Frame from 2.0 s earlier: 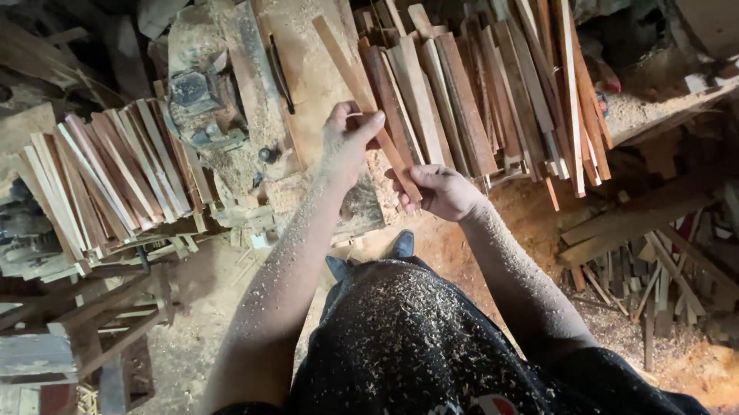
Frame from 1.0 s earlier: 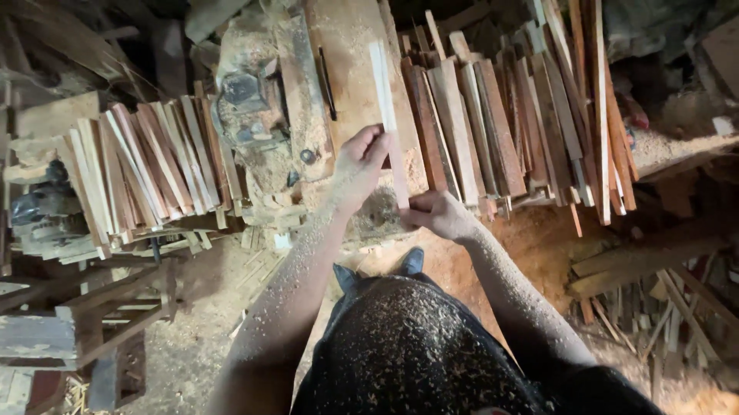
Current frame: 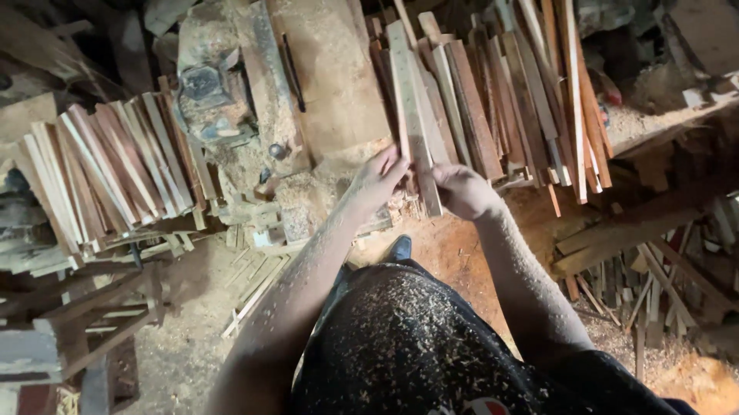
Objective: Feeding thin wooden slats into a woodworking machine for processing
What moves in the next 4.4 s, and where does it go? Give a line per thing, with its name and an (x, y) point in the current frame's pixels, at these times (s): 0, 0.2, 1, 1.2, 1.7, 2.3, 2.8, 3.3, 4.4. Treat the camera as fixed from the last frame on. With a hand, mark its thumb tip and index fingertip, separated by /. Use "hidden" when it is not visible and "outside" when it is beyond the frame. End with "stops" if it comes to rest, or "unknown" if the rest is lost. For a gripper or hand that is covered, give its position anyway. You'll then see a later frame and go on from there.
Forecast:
pale slat with nail holes: (415, 118) (395, 126) (359, 119) (357, 117) (349, 111) (361, 108) (363, 124) (364, 121) (364, 134)
left hand: (406, 163)/(400, 151) (400, 158)/(398, 145) (350, 124)/(383, 131) (348, 122)/(381, 127) (339, 119)/(363, 115) (353, 124)/(361, 113) (355, 128)/(364, 119) (360, 127)/(371, 119) (376, 148)/(377, 136)
right hand: (432, 172)/(427, 176) (416, 172)/(411, 181) (384, 189)/(382, 189) (373, 210)/(375, 203) (360, 207)/(380, 193) (370, 197)/(378, 197) (369, 194)/(377, 196) (366, 198)/(370, 193) (406, 161)/(405, 165)

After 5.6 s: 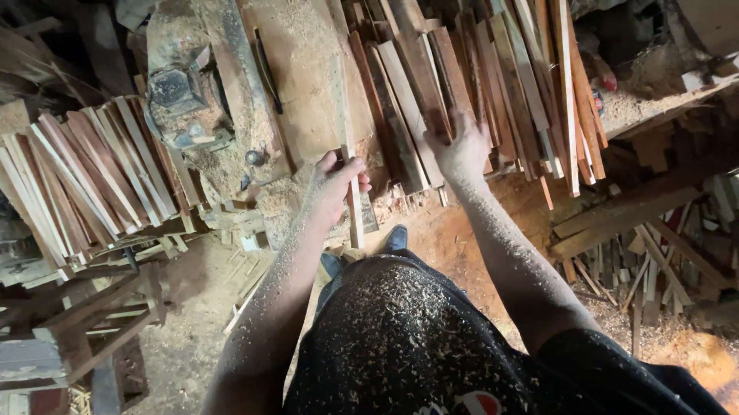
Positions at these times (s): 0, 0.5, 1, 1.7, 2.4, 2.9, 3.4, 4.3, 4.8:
pale slat with nail holes: (349, 151) (354, 152) (357, 150) (383, 116) (385, 124) stops
narrow cream wooden strip: (396, 110) (396, 110) (391, 111) (388, 100) (347, 136) (370, 124) (377, 122) hidden hidden
light tan wooden slat: hidden (428, 95) (428, 95) (428, 95) (423, 96) (394, 104) (315, 177) (308, 174) (299, 167)
left hand: (364, 160)/(359, 158) (367, 161)/(361, 159) (361, 158)/(355, 155) (400, 117)/(398, 125) (358, 144)/(355, 141) (393, 139)/(383, 132) (321, 186)/(324, 185) (341, 252)/(311, 208) (325, 247)/(307, 203)
right hand: (426, 137)/(443, 117) (389, 170)/(394, 159) (390, 160)/(394, 149) (418, 172)/(405, 168) (427, 176)/(437, 160) (403, 189)/(407, 171) (314, 158)/(321, 155) (315, 156)/(317, 147) (308, 151)/(308, 141)

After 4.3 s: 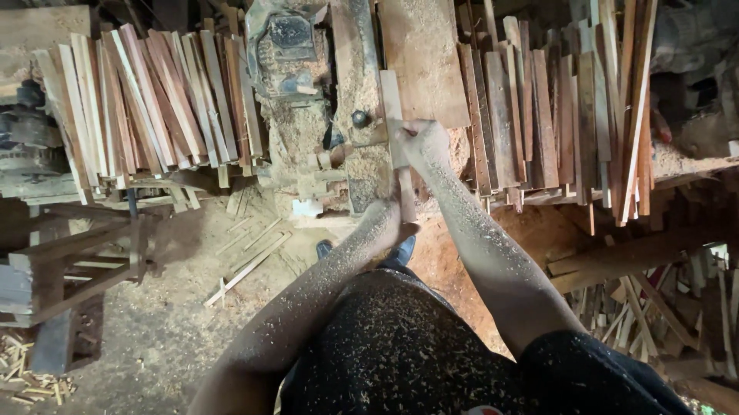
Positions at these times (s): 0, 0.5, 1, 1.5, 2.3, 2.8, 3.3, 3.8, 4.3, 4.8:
light tan wooden slat: (398, 146) (396, 137) (391, 109) (387, 77) (406, 138) (397, 155) (394, 146) (392, 133) (393, 93) (391, 96)
left hand: (423, 226)/(398, 178) (409, 217)/(397, 172) (402, 178)/(397, 142) (402, 150)/(385, 112) (396, 151)/(402, 174) (419, 214)/(404, 205) (421, 229)/(405, 196) (403, 211)/(397, 164) (409, 162)/(399, 142) (415, 141)/(394, 139)
right hand: (392, 135)/(395, 127) (391, 127)/(392, 118) (391, 144)/(393, 139) (392, 110)/(390, 107) (423, 132)/(414, 121) (398, 146)/(400, 141) (393, 136)/(394, 133) (392, 134)/(392, 130) (396, 129)/(397, 126) (401, 140)/(404, 150)

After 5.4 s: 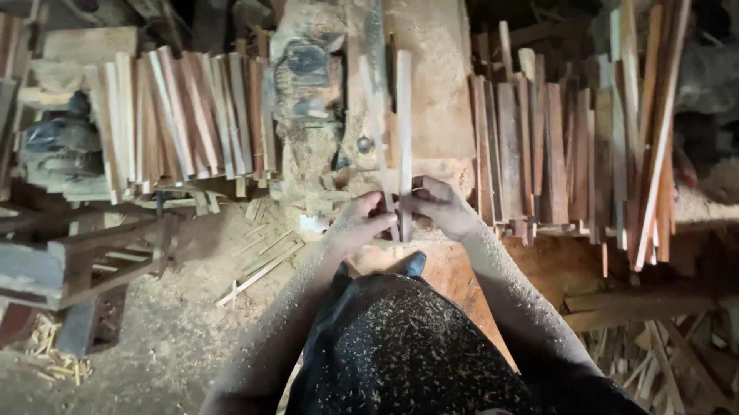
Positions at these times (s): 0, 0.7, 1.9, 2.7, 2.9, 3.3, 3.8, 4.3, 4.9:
light tan wooden slat: (395, 146) (243, 118) stops
wide grey-brown wooden board: (509, 151) (509, 151) (509, 151) (509, 151) (509, 151) (520, 144) (511, 127) (438, 184) (420, 200)
left hand: (400, 217)/(394, 211) (252, 170)/(250, 165) (289, 155)/(294, 143) (487, 203)/(481, 183) (492, 206)/(486, 186) (492, 204)/(485, 190) (537, 136)/(501, 102) (458, 149)/(432, 113) (409, 239)/(411, 226)
right hand: (404, 204)/(402, 192) (252, 162)/(259, 154) (292, 157)/(287, 129) (510, 184)/(527, 169) (510, 189)/(533, 180) (519, 178)/(532, 179) (493, 200)/(488, 214) (439, 211)/(423, 210) (422, 199)/(426, 190)

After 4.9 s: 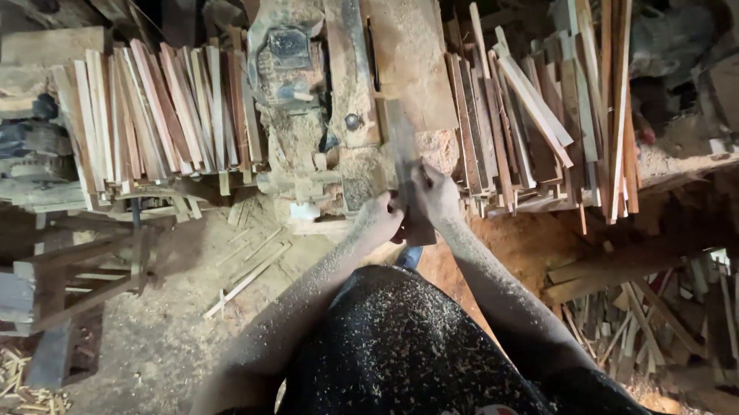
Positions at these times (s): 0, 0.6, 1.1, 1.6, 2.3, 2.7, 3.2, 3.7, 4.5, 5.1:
wide grey-brown wooden board: (409, 171) (395, 151) (393, 136) (389, 114) (384, 90) (382, 84) (396, 150) (414, 87) (389, 152) (392, 144)
left hand: (401, 211)/(401, 200) (397, 201)/(386, 190) (401, 200)/(388, 177) (394, 179)/(384, 150) (389, 160)/(380, 123) (384, 142)/(382, 131) (394, 189)/(390, 198) (387, 132)/(381, 126) (404, 231)/(389, 189) (402, 215)/(396, 189)
right hand: (410, 169)/(413, 162) (392, 156)/(399, 150) (391, 141)/(396, 140) (389, 122)/(396, 119) (389, 118)/(394, 111) (392, 103)/(396, 98) (415, 168)/(404, 148) (410, 109)/(401, 100) (382, 136)/(391, 131) (392, 134)/(399, 128)

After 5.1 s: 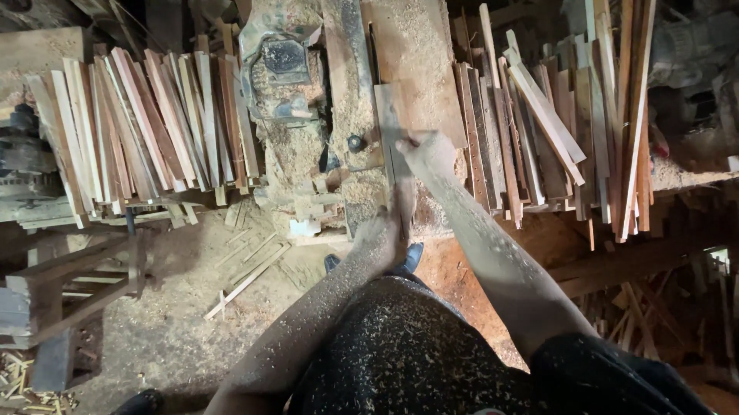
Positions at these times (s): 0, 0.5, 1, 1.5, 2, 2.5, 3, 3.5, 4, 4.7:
wide grey-brown wooden board: (395, 159) (393, 146) (385, 107) (399, 168) (462, 139) (403, 185) (393, 170) (391, 158) (387, 137) (382, 104)
grey-brown sawn wooden strip: hidden hidden hidden hidden (435, 140) (427, 126) stops
left hand: (405, 230)/(398, 204) (403, 224)/(393, 172) (400, 168)/(389, 136) (403, 222)/(395, 199) (447, 181)/(435, 173) (407, 214)/(398, 207) (417, 242)/(395, 203) (397, 250)/(393, 200) (391, 218)/(393, 196) (386, 177)/(386, 153)
right hand: (395, 149)/(402, 141) (394, 157)/(402, 148) (391, 122)/(397, 112) (399, 185)/(410, 179) (464, 143)/(469, 137) (399, 163)/(406, 168) (386, 154)/(393, 147) (386, 134)/(393, 129) (392, 172)/(395, 164) (390, 139)/(392, 132)

